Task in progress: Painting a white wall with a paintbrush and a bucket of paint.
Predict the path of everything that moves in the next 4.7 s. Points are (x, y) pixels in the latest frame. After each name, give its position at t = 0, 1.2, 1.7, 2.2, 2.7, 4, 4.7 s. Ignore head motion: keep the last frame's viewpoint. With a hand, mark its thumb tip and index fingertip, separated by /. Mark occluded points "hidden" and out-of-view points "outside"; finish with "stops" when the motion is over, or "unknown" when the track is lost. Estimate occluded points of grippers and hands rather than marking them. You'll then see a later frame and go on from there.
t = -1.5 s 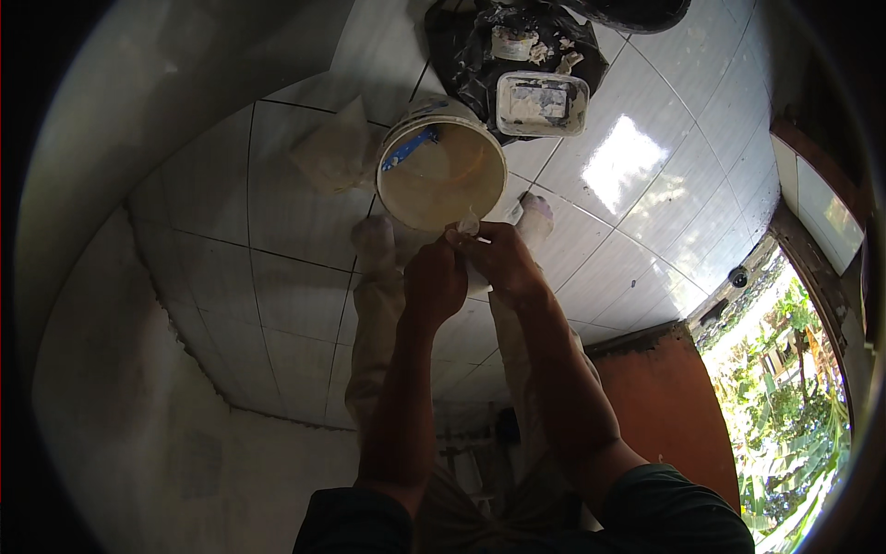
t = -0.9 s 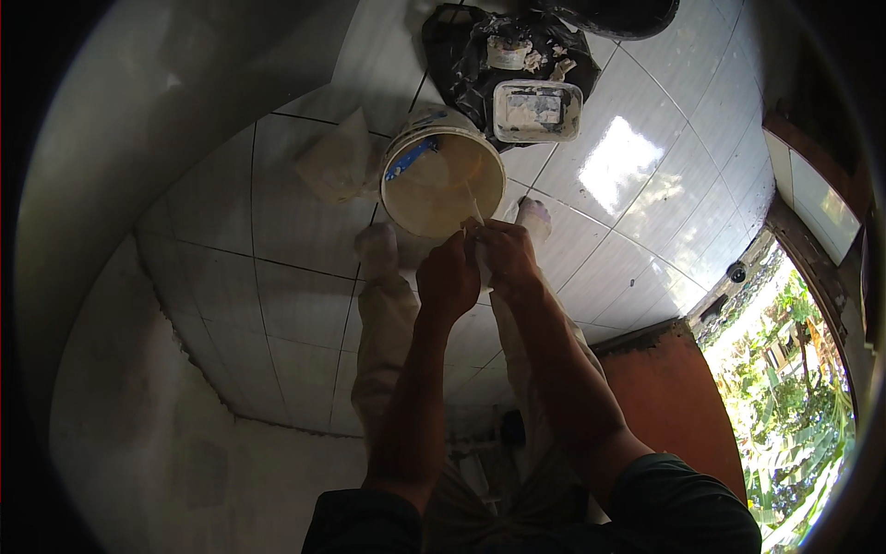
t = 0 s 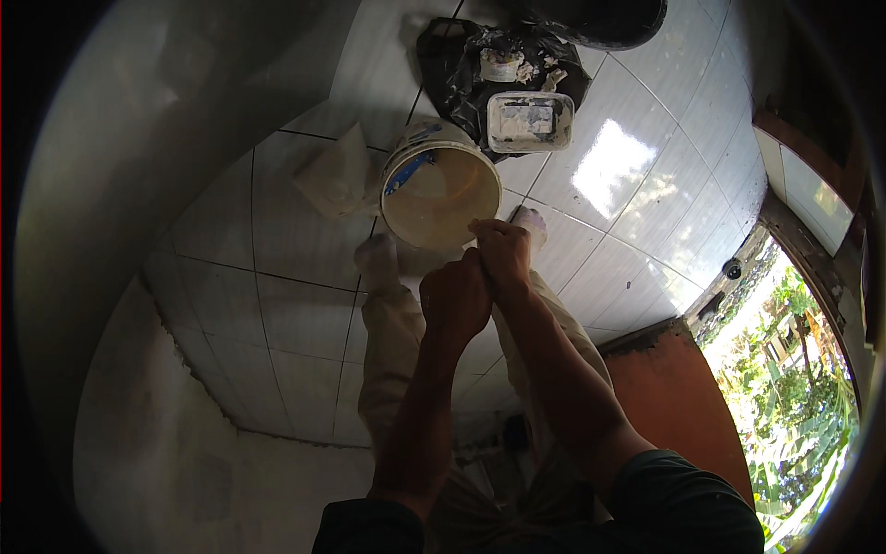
white paint bucket: (440, 191) (440, 191) (440, 191) (440, 191) (440, 191) (457, 131) (446, 129)
crumpled plastic paint pouch: (479, 233) (474, 232) (477, 232) (512, 229) (542, 122) stops
left hand: (482, 277)/(472, 271) (481, 262)/(468, 259) (483, 272)/(473, 271) (522, 259)/(517, 248) (542, 204)/(520, 169) (439, 183)/(400, 169) (435, 192)/(391, 182)
right hand: (476, 224)/(475, 226) (475, 229)/(471, 244) (478, 226)/(474, 229) (517, 220)/(512, 222) (560, 142)/(551, 145) (582, 5)/outside outside

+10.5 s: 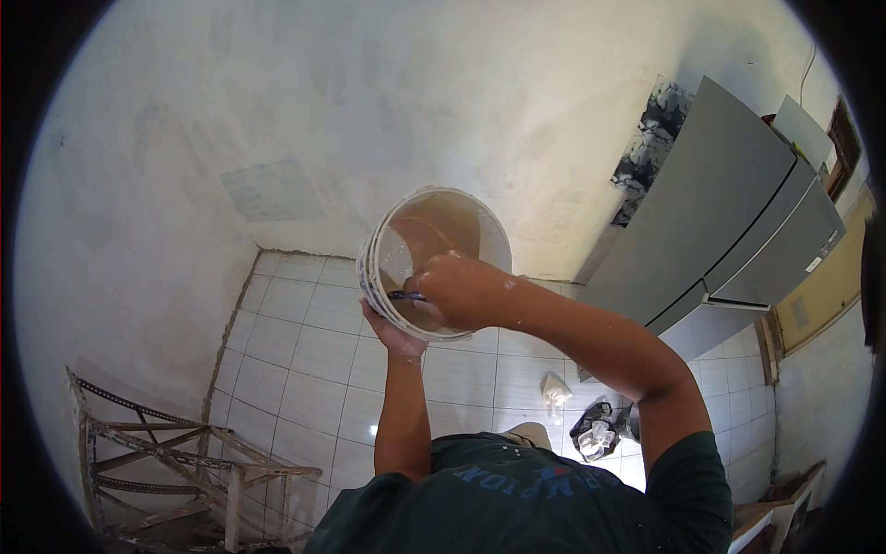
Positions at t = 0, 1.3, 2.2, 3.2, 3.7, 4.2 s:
white paint bucket: (436, 263) (449, 278) (463, 279) hidden hidden hidden
blue-handled paintbrush: (404, 295) (433, 268) (455, 271) (468, 245) (467, 261) (470, 260)
left hand: (360, 300)/(390, 267) (386, 298)/(415, 272) (398, 295)/(429, 275) unknown
right hand: (420, 299)/(428, 295) (443, 272)/(446, 266) (462, 283)/(464, 280) (474, 267)/(479, 262) (475, 283)/(468, 271) (477, 278)/(480, 278)

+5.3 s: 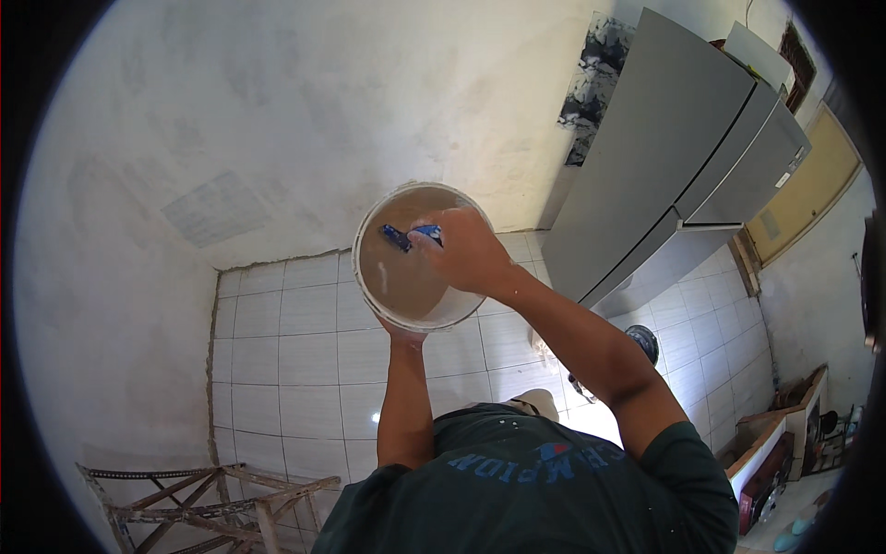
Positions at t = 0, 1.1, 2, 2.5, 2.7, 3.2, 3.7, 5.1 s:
white paint bucket: (422, 256) (386, 265) (325, 252) (278, 214) (269, 206) (253, 196) (252, 187) (319, 188)
blue-handled paintbrush: (407, 238) (353, 264) (287, 249) (268, 155) (256, 172) (229, 164) (232, 169) (280, 157)
left hand: (369, 286)/(394, 259) (327, 300)/(347, 268) (273, 289)/(290, 260) (240, 253)/(258, 226) (235, 248)/(253, 223) (222, 231)/(243, 210) (216, 214)/(234, 196) (284, 189)/(305, 180)
right hand: (415, 243)/(419, 239) (370, 265)/(363, 259) (296, 249)/(294, 246) (283, 138)/(282, 146) (266, 155)/(266, 162) (237, 149)/(239, 155) (232, 166)/(239, 166) (277, 165)/(284, 159)

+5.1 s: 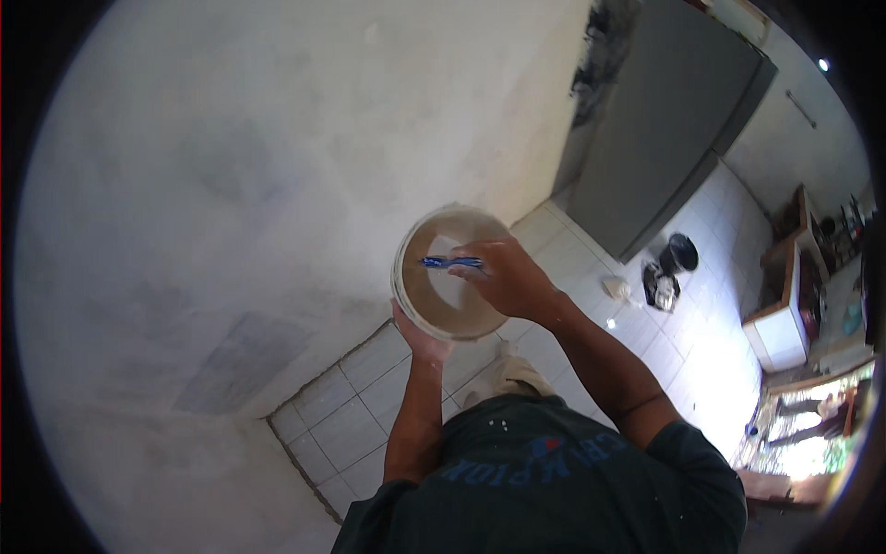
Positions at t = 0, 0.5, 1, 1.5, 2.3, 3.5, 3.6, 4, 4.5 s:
white paint bucket: (454, 273) (371, 327) (316, 361) (285, 375) (296, 398) (301, 403) (305, 401) (310, 373) (303, 374)
blue-handled paintbrush: (446, 262) (405, 294) (368, 313) (417, 226) (414, 227) (368, 218) (381, 212) (455, 230) (372, 188)
left hand: (395, 298)/(418, 272) (340, 370)/(348, 339) (319, 393)/(328, 356) (292, 401)/(296, 368) (305, 418)/(311, 393) (316, 416)/(319, 388) (319, 413)/(322, 387) (322, 396)/(328, 371) (315, 388)/(324, 363)
right hand: (457, 276)/(453, 263) (446, 266)/(433, 272) (405, 293)/(382, 302) (420, 230)/(418, 236) (413, 238)/(414, 246) (378, 230)/(380, 237) (390, 222)/(391, 229) (450, 234)/(451, 246) (387, 196)/(394, 208)

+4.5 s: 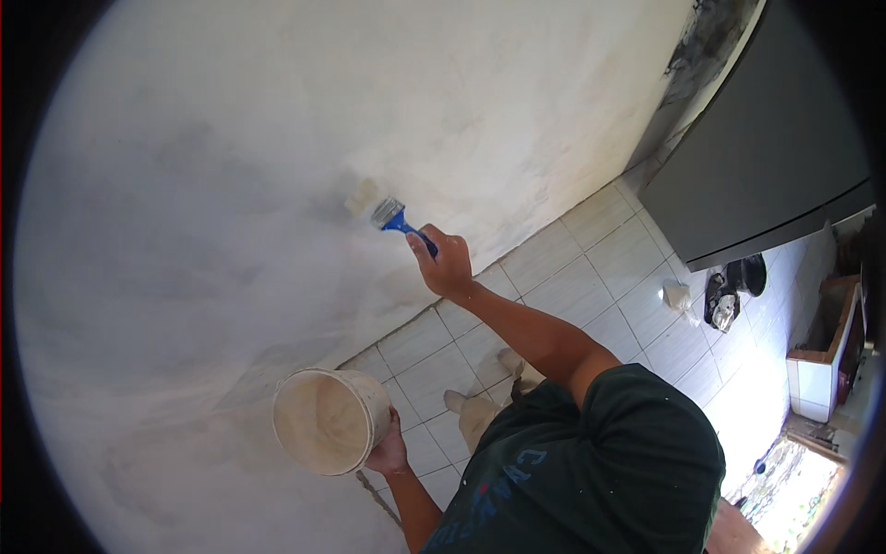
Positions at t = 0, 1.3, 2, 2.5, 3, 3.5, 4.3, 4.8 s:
white paint bucket: (330, 421) (334, 436) (334, 419) (336, 416) (340, 409) (332, 455) (328, 479) (304, 511)
blue-handled paintbrush: (395, 220) (436, 256) (389, 216) (430, 209) (431, 228) (317, 442) (318, 494) (283, 515)
left hand: (340, 438)/(351, 406) (343, 461)/(345, 426) (346, 451)/(347, 415) (345, 446)/(348, 411) (349, 452)/(346, 416) (333, 513)/(315, 480) (347, 530)/(325, 503) (339, 546)/(317, 525)
right hand: (414, 234)/(425, 245) (437, 265)/(442, 278) (396, 231)/(406, 248) (437, 215)/(439, 237) (429, 246)/(440, 261) (324, 420)/(322, 412) (316, 484)/(314, 477) (288, 502)/(296, 503)

